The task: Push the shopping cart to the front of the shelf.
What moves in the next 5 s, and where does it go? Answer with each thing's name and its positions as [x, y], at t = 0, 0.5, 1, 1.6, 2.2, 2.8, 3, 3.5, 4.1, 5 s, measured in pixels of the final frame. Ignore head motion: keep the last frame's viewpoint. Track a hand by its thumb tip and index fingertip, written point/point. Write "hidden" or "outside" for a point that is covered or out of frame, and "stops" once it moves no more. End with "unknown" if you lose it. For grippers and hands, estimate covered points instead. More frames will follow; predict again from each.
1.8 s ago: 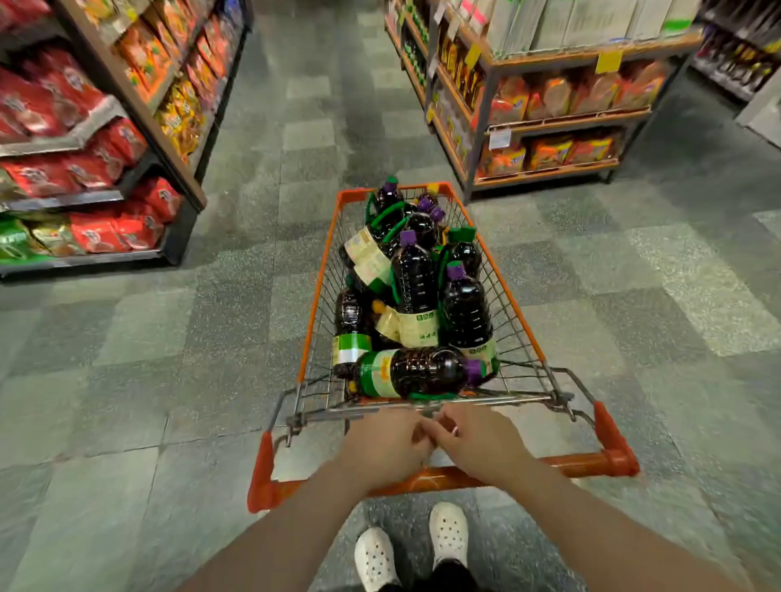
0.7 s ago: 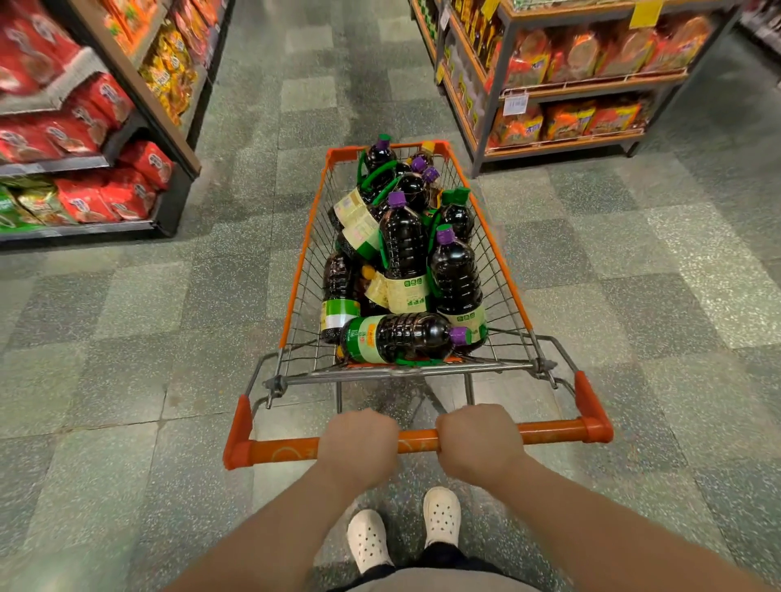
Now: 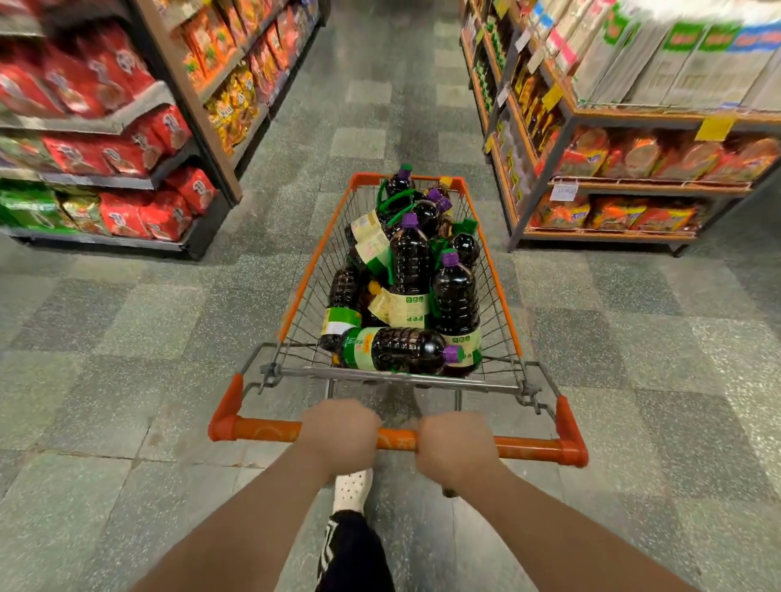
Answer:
orange shopping cart: [403, 317] [397, 200] [414, 120] [434, 51] [438, 5] outside outside outside outside outside
purple-capped soy sauce bottle: [397, 350] [392, 226] [413, 142] [431, 68] [435, 21] outside outside outside outside outside
purple-capped soy sauce bottle: [455, 311] [441, 207] [452, 135] [462, 73] [463, 32] [464, 5] outside outside outside outside
purple-capped soy sauce bottle: [409, 271] [403, 174] [422, 110] [439, 50] [444, 11] outside outside outside outside outside
purple-capped soy sauce bottle: [397, 232] [392, 140] [416, 84] [435, 27] outside outside outside outside outside outside
left hand: [359, 442]/[357, 446] [381, 281]/[380, 283] [400, 181]/[398, 184] [417, 95]/[416, 97] [423, 39]/[422, 44] outside/[431, 7] outside outside outside outside
right hand: [425, 442]/[430, 447] [428, 289]/[433, 291] [434, 181]/[442, 182] [447, 96]/[449, 99] [445, 38]/[448, 41] [448, 5]/[451, 9] outside outside outside outside

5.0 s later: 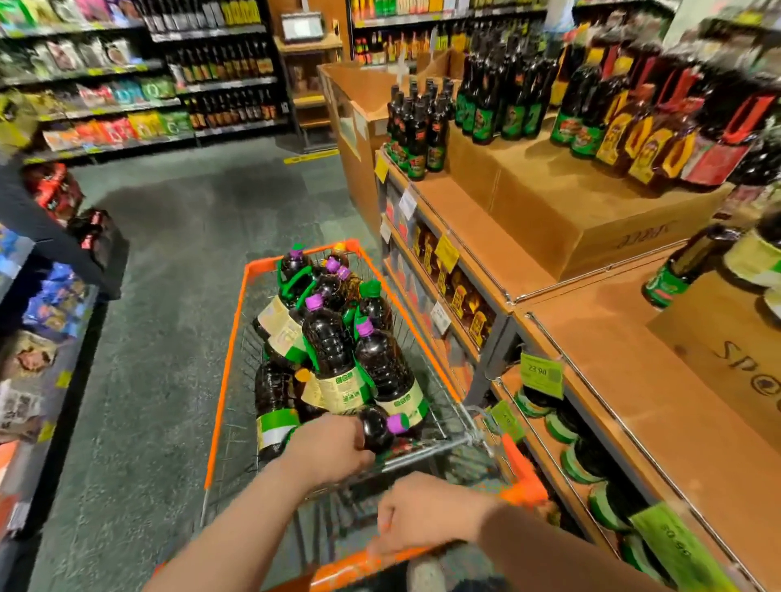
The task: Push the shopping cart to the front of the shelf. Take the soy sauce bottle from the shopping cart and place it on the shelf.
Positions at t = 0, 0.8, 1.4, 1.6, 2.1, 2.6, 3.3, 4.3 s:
orange shopping cart: [336, 409] [327, 384] stops
purple-capped soy sauce bottle: [354, 436] [333, 422] [348, 418] [339, 396] [434, 338] outside outside outside
left hand: [374, 453]/[355, 445] [360, 442]/[382, 400] [347, 432]/[356, 383] [353, 406]/[347, 358] [473, 352]/[448, 276] outside outside outside
right hand: [373, 544]/[395, 534] [408, 417]/[407, 406] [360, 436]/[385, 424] [361, 408]/[379, 388] [489, 340]/[484, 343] outside outside outside

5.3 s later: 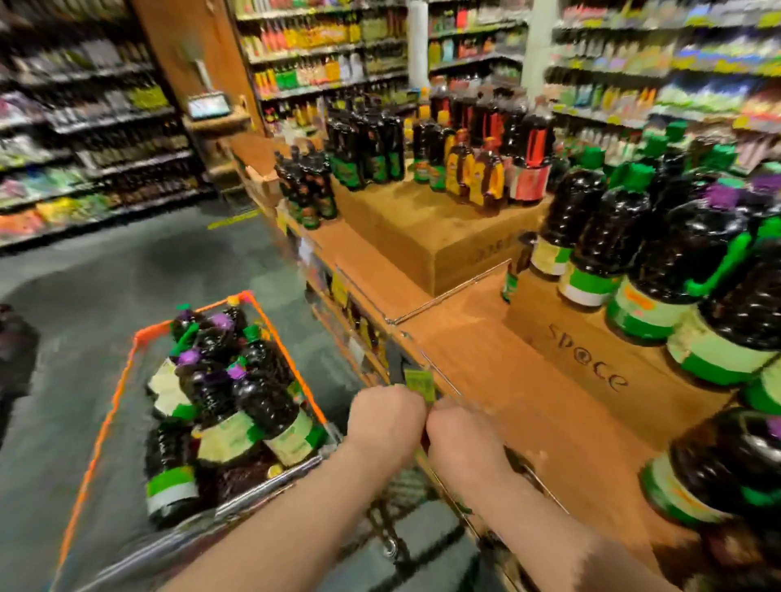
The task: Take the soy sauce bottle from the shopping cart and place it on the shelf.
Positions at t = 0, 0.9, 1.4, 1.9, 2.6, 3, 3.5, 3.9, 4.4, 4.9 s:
purple-capped soy sauce bottle: [275, 417] [275, 417] [271, 415] [267, 429] [271, 454] [250, 449] [209, 410] [295, 447] [591, 446] [705, 507]
left hand: [401, 408]/[402, 409] [149, 438]/[158, 436] [210, 372]/[213, 354] [232, 372]/[228, 368] [224, 450]/[209, 436] [235, 375]/[220, 368] [192, 321]/[157, 320] [295, 364]/[260, 356] [658, 388]/[613, 373] outside/[755, 434]
right hand: [441, 427]/[431, 426] [190, 429]/[192, 430] [238, 393]/[254, 384] [230, 405]/[254, 369] [261, 460]/[272, 457] [222, 439]/[251, 408] [146, 389]/[209, 330] [271, 450]/[309, 397] [617, 458]/[625, 380] [735, 527]/[735, 449]

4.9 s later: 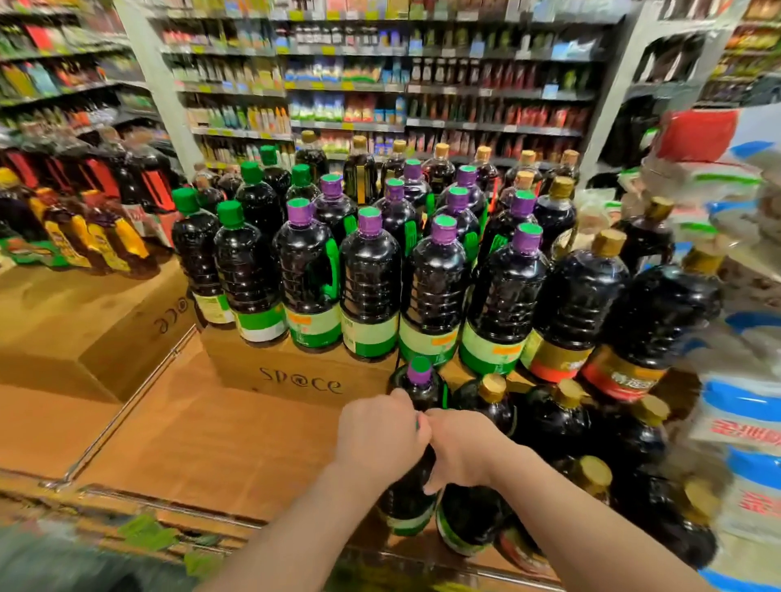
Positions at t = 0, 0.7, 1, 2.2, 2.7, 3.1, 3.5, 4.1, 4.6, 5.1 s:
purple-capped soy sauce bottle: outside outside outside outside outside outside outside outside outside [271, 525]
left hand: [426, 402]/[399, 409] [435, 447]/[407, 422] [365, 471]/[332, 466] unknown
right hand: [424, 486]/[405, 415] [455, 432]/[449, 432] [362, 463]/[352, 433] outside outside outside outside unknown

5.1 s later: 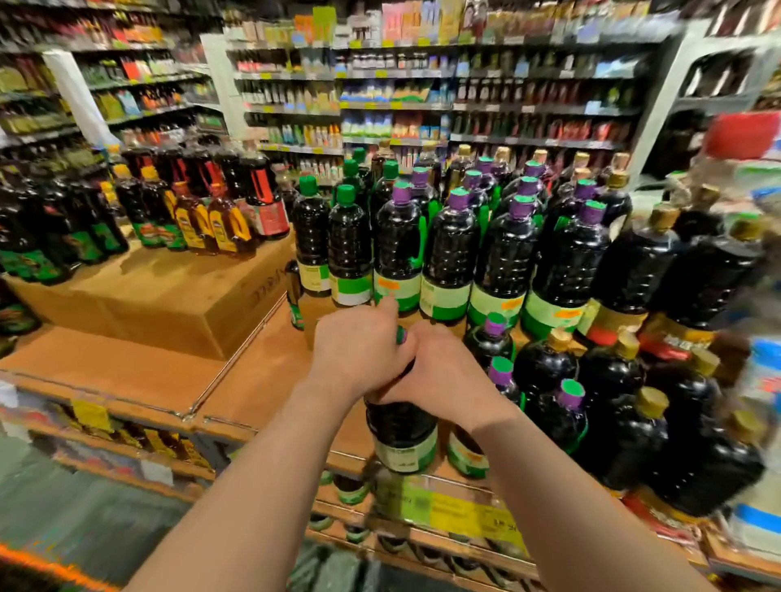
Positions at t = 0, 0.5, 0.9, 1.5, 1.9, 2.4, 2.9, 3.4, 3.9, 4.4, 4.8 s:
purple-capped soy sauce bottle: [402, 405] [413, 352] [418, 345] [429, 354] [421, 353] [424, 358] [432, 353] stops
left hand: [416, 321]/[385, 316] [432, 300]/[416, 289] [433, 307]/[428, 290] [442, 314]/[448, 299] [419, 311]/[438, 303] [424, 314]/[435, 312] [435, 312]/[451, 293] [372, 318]/[374, 316] [143, 498]/[138, 486] outside outside
right hand: [367, 401]/[399, 354] [432, 342]/[421, 300] [442, 317]/[434, 318] [454, 325]/[452, 327] [446, 325]/[442, 323] [448, 327]/[444, 325] [461, 308]/[458, 309] [396, 314]/[398, 316] [176, 450]/[163, 453] outside outside

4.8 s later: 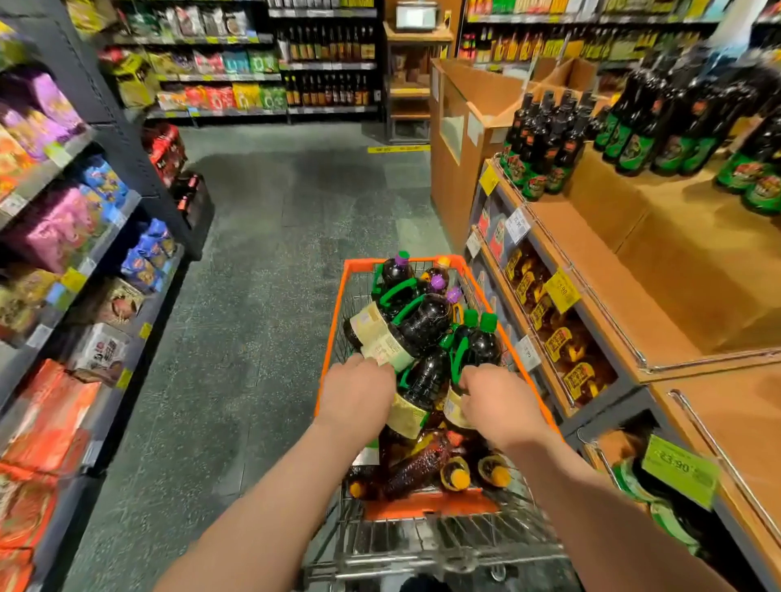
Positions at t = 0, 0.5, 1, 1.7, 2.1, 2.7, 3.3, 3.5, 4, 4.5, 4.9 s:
purple-capped soy sauce bottle: [411, 332] [411, 332] [401, 329] [399, 365] [414, 400] [739, 564] outside outside outside outside outside
left hand: [371, 383]/[376, 375] [409, 316]/[414, 311] [435, 329]/[426, 288] [424, 367]/[415, 315] [423, 417]/[440, 366] outside outside outside outside outside outside
right hand: [478, 391]/[471, 391] [467, 310]/[464, 301] [446, 302]/[447, 302] [424, 337]/[425, 333] [430, 373]/[443, 380] outside outside outside outside outside outside

